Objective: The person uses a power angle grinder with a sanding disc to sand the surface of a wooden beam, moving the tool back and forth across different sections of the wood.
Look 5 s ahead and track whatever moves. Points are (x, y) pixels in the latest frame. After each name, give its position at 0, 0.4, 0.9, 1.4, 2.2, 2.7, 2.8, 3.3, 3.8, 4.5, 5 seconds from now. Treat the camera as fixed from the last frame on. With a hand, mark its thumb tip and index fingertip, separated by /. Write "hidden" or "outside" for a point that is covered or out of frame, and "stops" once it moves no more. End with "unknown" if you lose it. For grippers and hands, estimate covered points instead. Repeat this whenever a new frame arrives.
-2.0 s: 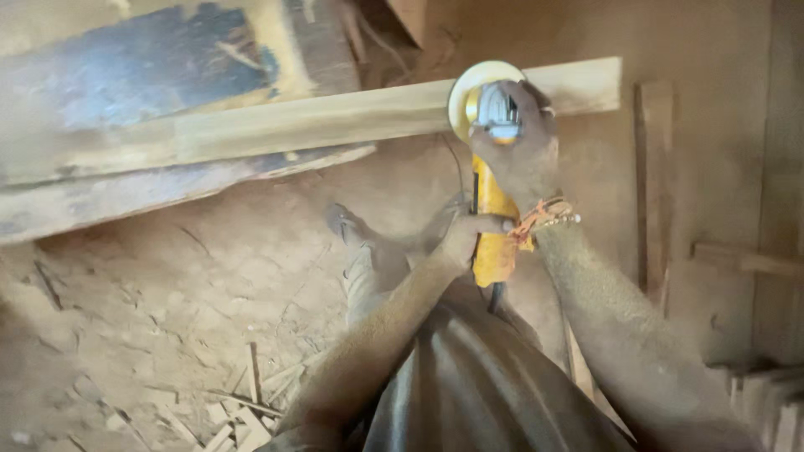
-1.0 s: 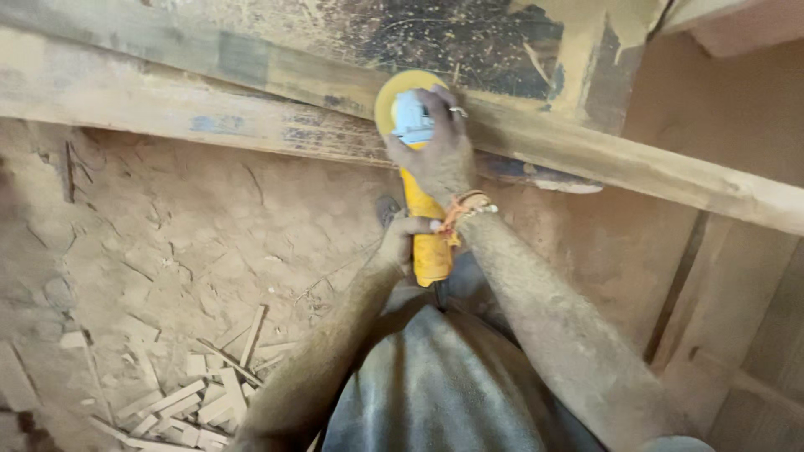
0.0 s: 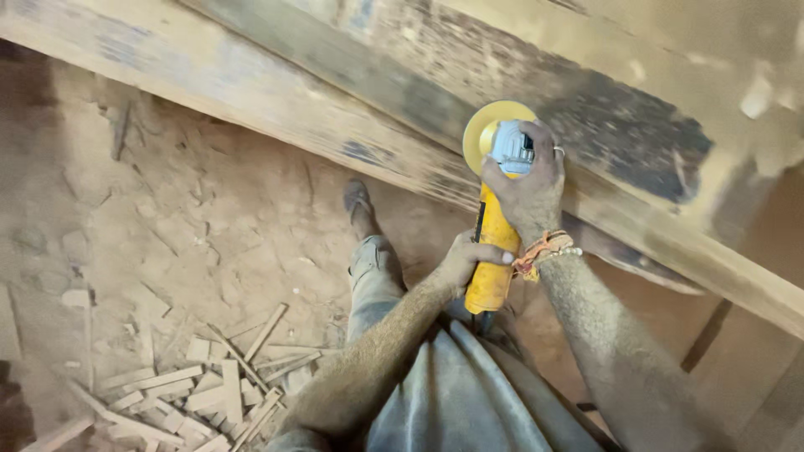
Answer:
yellow angle grinder with sanding disc: (499, 206) (395, 166) (359, 145) (482, 202) (593, 272) (698, 303) (713, 302) (669, 263) (593, 233) (449, 156) (513, 203)
left hand: (505, 256)/(514, 242) (410, 215)/(421, 200) (376, 189)/(396, 180) (489, 248)/(500, 233) (590, 325)/(595, 316) (694, 355)/(696, 339) (709, 355)/(707, 338) (665, 314)/(656, 314) (594, 286)/(596, 273) (460, 206)/(469, 187) (516, 256)/(523, 245)
right hand: (491, 160)/(523, 123) (371, 119)/(398, 74) (316, 95)/(374, 48) (459, 159)/(514, 118) (590, 240)/(636, 210) (723, 269)/(759, 257) (747, 268)/(797, 260) (681, 219)/(719, 192) (593, 188)/(621, 156) (425, 105)/(447, 62) (507, 156)/(533, 124)

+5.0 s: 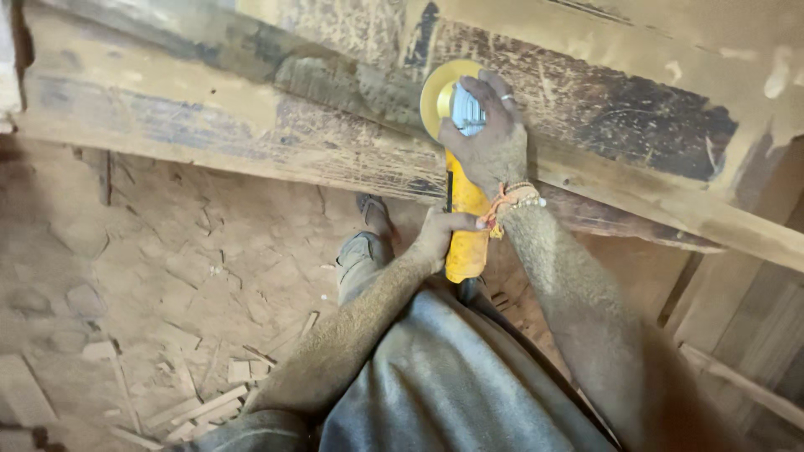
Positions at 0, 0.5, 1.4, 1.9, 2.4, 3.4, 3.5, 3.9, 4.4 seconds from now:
yellow angle grinder with sanding disc: (465, 172) (552, 209) (652, 233) (614, 236) (484, 203) (176, 215) (186, 222) (278, 174) (374, 169)
long wooden beam: (528, 156) (528, 156) (528, 156) (528, 156) (528, 156) (468, 140) (492, 152) (545, 192) (510, 175)
left hand: (480, 225)/(486, 212) (556, 256)/(557, 248) (651, 279)/(639, 277) (611, 287)/(611, 268) (497, 253)/(502, 236) (245, 273)/(252, 228) (250, 275)/(256, 230) (325, 247)/(332, 205) (399, 241)/(405, 214)
right hand: (446, 124)/(466, 85) (551, 160)/(576, 129) (667, 188)/(698, 165) (621, 197)/(647, 168) (466, 163)/(483, 123) (367, 149)/(387, 80) (386, 163)/(405, 96) (542, 226)/(573, 180) (502, 202)/(546, 151)

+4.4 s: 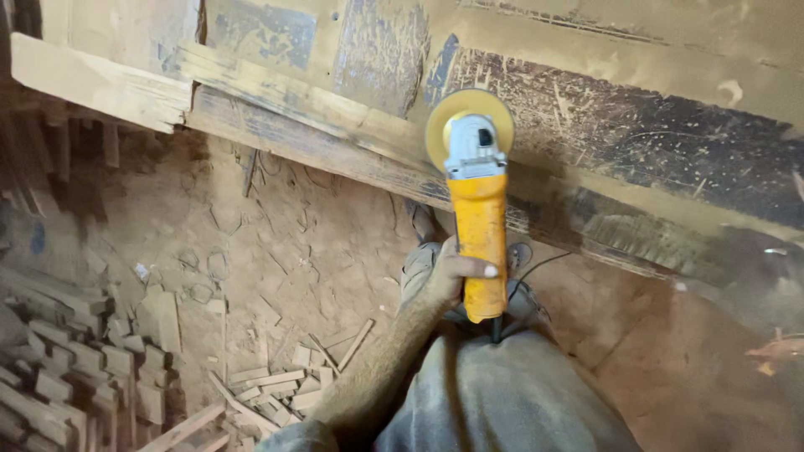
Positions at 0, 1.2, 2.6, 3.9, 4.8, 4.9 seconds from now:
yellow angle grinder with sanding disc: (477, 203) (491, 241) (750, 325) (581, 279) (628, 297) (643, 300)
long wooden beam: (616, 226) (652, 222) stops
left hand: (491, 270)/(500, 247) (508, 285)/(515, 262) (747, 383)/(759, 374) (594, 323)/(602, 316) (639, 341)/(645, 327) (651, 345)/(659, 331)
right hand: (603, 252)/(661, 206) (465, 211)/(508, 167) (747, 283)/outside (565, 247)/(609, 208) (607, 263)/(656, 220) (625, 266)/(675, 225)

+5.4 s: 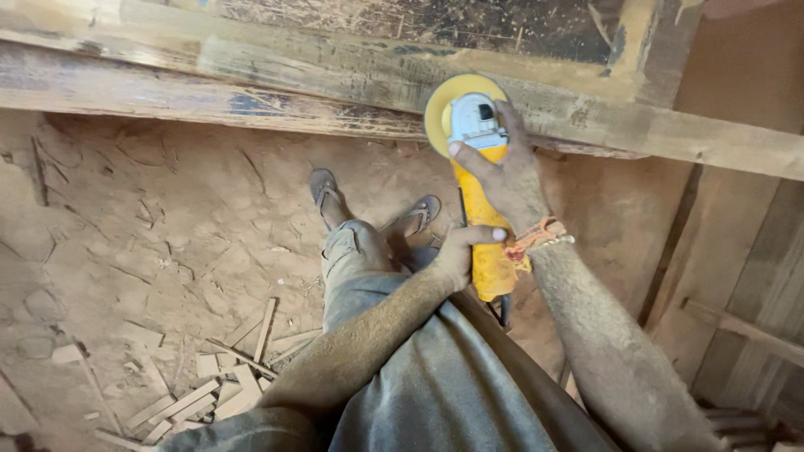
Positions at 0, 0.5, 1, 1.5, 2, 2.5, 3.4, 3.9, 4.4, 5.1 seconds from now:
yellow angle grinder with sanding disc: (480, 187) (558, 190) (568, 170) (453, 153) (361, 148) (270, 165) (408, 145) (284, 137) (150, 116) outside
left hand: (497, 235)/(509, 230) (568, 241)/(573, 230) (576, 220)/(578, 211) (469, 205)/(481, 196) (384, 197)/(396, 178) (301, 209)/(317, 195) (423, 193)/(432, 195) (321, 183)/(330, 165) (204, 157)/(218, 140) (42, 129)/(62, 116)
right hand: (457, 151)/(503, 104) (551, 146)/(599, 109) (570, 123)/(613, 83) (431, 105)/(444, 59) (326, 102)/(335, 56) (223, 125)/(223, 74) (390, 99)/(402, 56) (242, 96)/(237, 46) (79, 80)/(55, 19) outside

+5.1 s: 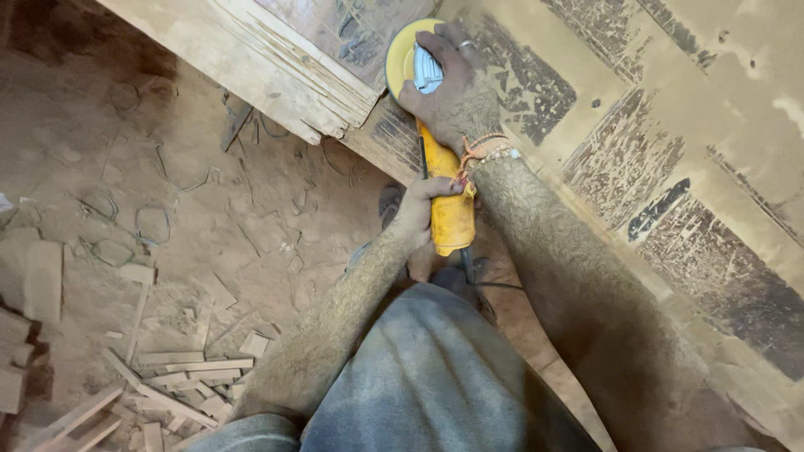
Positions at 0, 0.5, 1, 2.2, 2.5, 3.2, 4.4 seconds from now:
yellow angle grinder with sanding disc: (440, 141) (505, 212) (563, 301) (686, 423) (645, 401) (542, 296) (565, 358)
left hand: (456, 188)/(467, 182) (509, 259)/(515, 245) (555, 346)/(560, 333) outside/(670, 451) (631, 443)/(629, 421) (542, 343)/(546, 328) (550, 398)/(552, 384)
right hand: (408, 88)/(424, 38) (496, 165)/(520, 125) (572, 262)/(600, 235) (704, 394)/(736, 385) (658, 370)/(693, 357) (539, 261)/(563, 232) (579, 325)/(610, 306)

